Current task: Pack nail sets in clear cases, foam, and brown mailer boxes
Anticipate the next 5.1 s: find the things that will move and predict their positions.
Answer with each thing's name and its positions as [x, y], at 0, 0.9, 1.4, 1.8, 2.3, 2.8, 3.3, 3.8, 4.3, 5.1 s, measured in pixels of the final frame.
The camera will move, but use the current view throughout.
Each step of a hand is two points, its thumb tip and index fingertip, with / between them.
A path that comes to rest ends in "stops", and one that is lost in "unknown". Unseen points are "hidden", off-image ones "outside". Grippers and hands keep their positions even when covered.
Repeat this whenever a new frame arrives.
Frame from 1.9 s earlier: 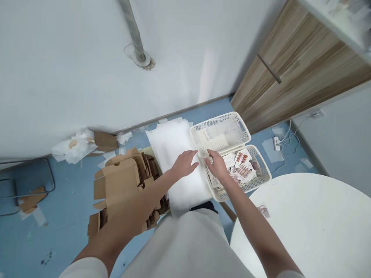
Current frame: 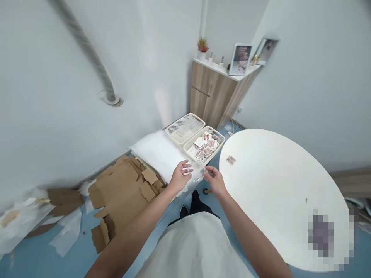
clear plastic hinged case: [197, 171] [273, 207] [287, 212] [285, 209] [283, 209] [283, 206] [282, 207] [284, 207] [280, 208] [271, 205]
left hand: [192, 174]/[189, 161] [273, 210]/[267, 202] [283, 212]/[277, 205] [276, 204]/[274, 196] [274, 206]/[272, 195] [276, 213]/[277, 193] [275, 214]/[276, 196] [274, 211]/[272, 193] [260, 208]/[262, 205] [254, 208]/[256, 202]
right hand: [205, 172]/[205, 168] [278, 210]/[273, 198] [295, 217]/[287, 209] [291, 218]/[292, 211] [282, 223]/[285, 210] [282, 219]/[287, 209] [281, 221]/[286, 210] [287, 221]/[292, 212] [294, 211]/[285, 211] [272, 221]/[273, 213]

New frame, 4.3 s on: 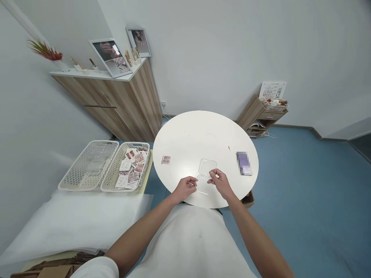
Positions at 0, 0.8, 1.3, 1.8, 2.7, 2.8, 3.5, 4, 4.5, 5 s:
clear plastic hinged case: [206, 177] [205, 176] [207, 176] [208, 168] [207, 163] stops
card of pink press-on nails: [166, 160] [166, 160] [166, 160] [166, 160] [166, 160] [166, 160] [166, 160] [167, 161] [170, 164] [204, 170]
left hand: [196, 189]/[198, 183] [197, 189]/[198, 182] [200, 187]/[200, 181] [204, 181]/[202, 174] [205, 177]/[201, 168] [205, 179]/[201, 169] [161, 170]/[160, 162] [164, 167]/[164, 157] [167, 170]/[167, 160] [200, 177]/[200, 165]
right hand: [212, 172]/[211, 176] [210, 189]/[211, 180] [208, 188]/[211, 180] [211, 180]/[211, 173] [210, 176]/[212, 168] [210, 176]/[213, 168] [177, 171]/[177, 163] [171, 167]/[172, 157] [173, 170]/[174, 159] [206, 177]/[206, 164]

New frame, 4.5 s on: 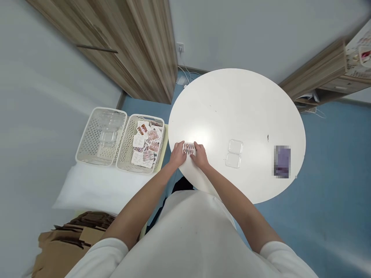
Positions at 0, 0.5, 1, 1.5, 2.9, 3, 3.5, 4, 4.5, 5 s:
clear plastic hinged case: [234, 154] [234, 154] [234, 154] [234, 154] [232, 189] [233, 194] [231, 205] [240, 202] [254, 196] [256, 189]
card of pink press-on nails: [189, 148] [229, 165] [233, 160] [233, 160] [229, 199] [230, 205] [231, 208] [241, 205] [255, 198] [257, 191]
left hand: [184, 154]/[185, 142] [223, 170]/[225, 156] [226, 166]/[229, 153] [225, 166]/[229, 153] [224, 194]/[219, 183] [224, 199]/[220, 188] [224, 201]/[220, 190] [232, 197]/[228, 187] [246, 197]/[241, 183] [252, 195]/[244, 184]
right hand: [192, 155]/[194, 142] [230, 171]/[233, 157] [233, 168]/[235, 155] [233, 168]/[236, 154] [247, 199]/[242, 183] [247, 201]/[239, 184] [249, 211]/[243, 194] [253, 215]/[251, 193] [266, 208]/[263, 186] [265, 198]/[261, 178]

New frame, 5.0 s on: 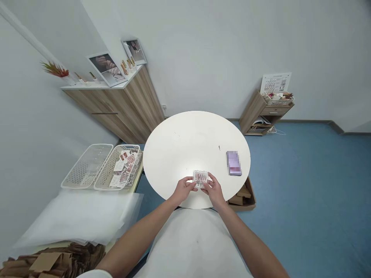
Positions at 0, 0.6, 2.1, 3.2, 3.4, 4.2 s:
clear plastic hinged case: [201, 179] [201, 179] [165, 168] [153, 158] stops
card of pink press-on nails: [201, 180] [202, 180] [165, 167] [152, 160] stops
left hand: [197, 183]/[196, 180] [196, 187]/[193, 172] [160, 174]/[161, 165] [150, 168]/[148, 160] [149, 175]/[146, 167] [136, 222]/[137, 211]
right hand: [205, 182]/[208, 173] [206, 183]/[210, 172] [168, 174]/[166, 168] [157, 168]/[155, 159] [159, 174]/[157, 164] [148, 220]/[141, 219]

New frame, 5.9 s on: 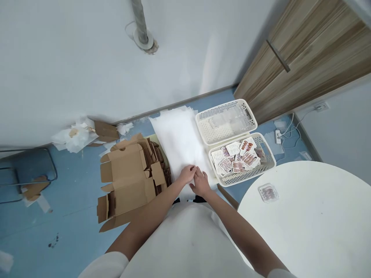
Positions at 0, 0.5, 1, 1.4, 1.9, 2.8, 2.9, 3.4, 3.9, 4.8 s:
card of pink press-on nails: [268, 193] [268, 193] [268, 193] [268, 193] [268, 193] [268, 193] [268, 193] [268, 193] [268, 193] [270, 200]
white foam sheet: [182, 151] [181, 150] [179, 152] [181, 162] [217, 203] [282, 265] [284, 266] [285, 264] [281, 258] [281, 258]
left hand: [196, 168]/[197, 169] [196, 166]/[196, 168] [190, 167]/[190, 167] [189, 186]/[189, 181] [202, 202]/[196, 184] [257, 246]/[270, 240] [258, 249]/[270, 249] [261, 250]/[269, 244] [260, 198]/[266, 186] [260, 196]/[262, 190]
right hand: [192, 185]/[191, 170] [192, 186]/[192, 170] [196, 173]/[199, 167] [200, 180]/[200, 168] [236, 239]/[237, 220] outside/[284, 277] outside/[283, 273] outside/[294, 274] [261, 232]/[271, 220] [257, 216]/[270, 206]

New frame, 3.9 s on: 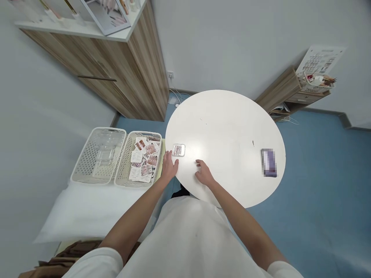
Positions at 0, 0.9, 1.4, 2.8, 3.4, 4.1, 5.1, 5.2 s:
clear plastic hinged case: [179, 150] [184, 152] [223, 170] [225, 179] [225, 183] [225, 184] [235, 162] [239, 155]
card of pink press-on nails: [179, 150] [184, 152] [223, 170] [226, 179] [224, 184] [225, 184] [235, 162] [239, 155]
white foam sheet: [217, 170] [217, 170] [217, 170] [223, 167] [222, 167] [223, 166] [232, 150] [237, 145]
left hand: [177, 160]/[172, 151] [178, 159]/[178, 153] [217, 175]/[218, 170] [213, 189]/[214, 190] [215, 192]/[214, 190] [223, 193]/[226, 185] [230, 161]/[231, 158] [232, 158]/[234, 154]
right hand: [198, 173]/[196, 160] [188, 170]/[188, 155] [231, 185]/[227, 173] [231, 195]/[230, 189] [228, 192]/[226, 185] [231, 192]/[226, 185] [243, 165]/[239, 159] [248, 161]/[243, 154]

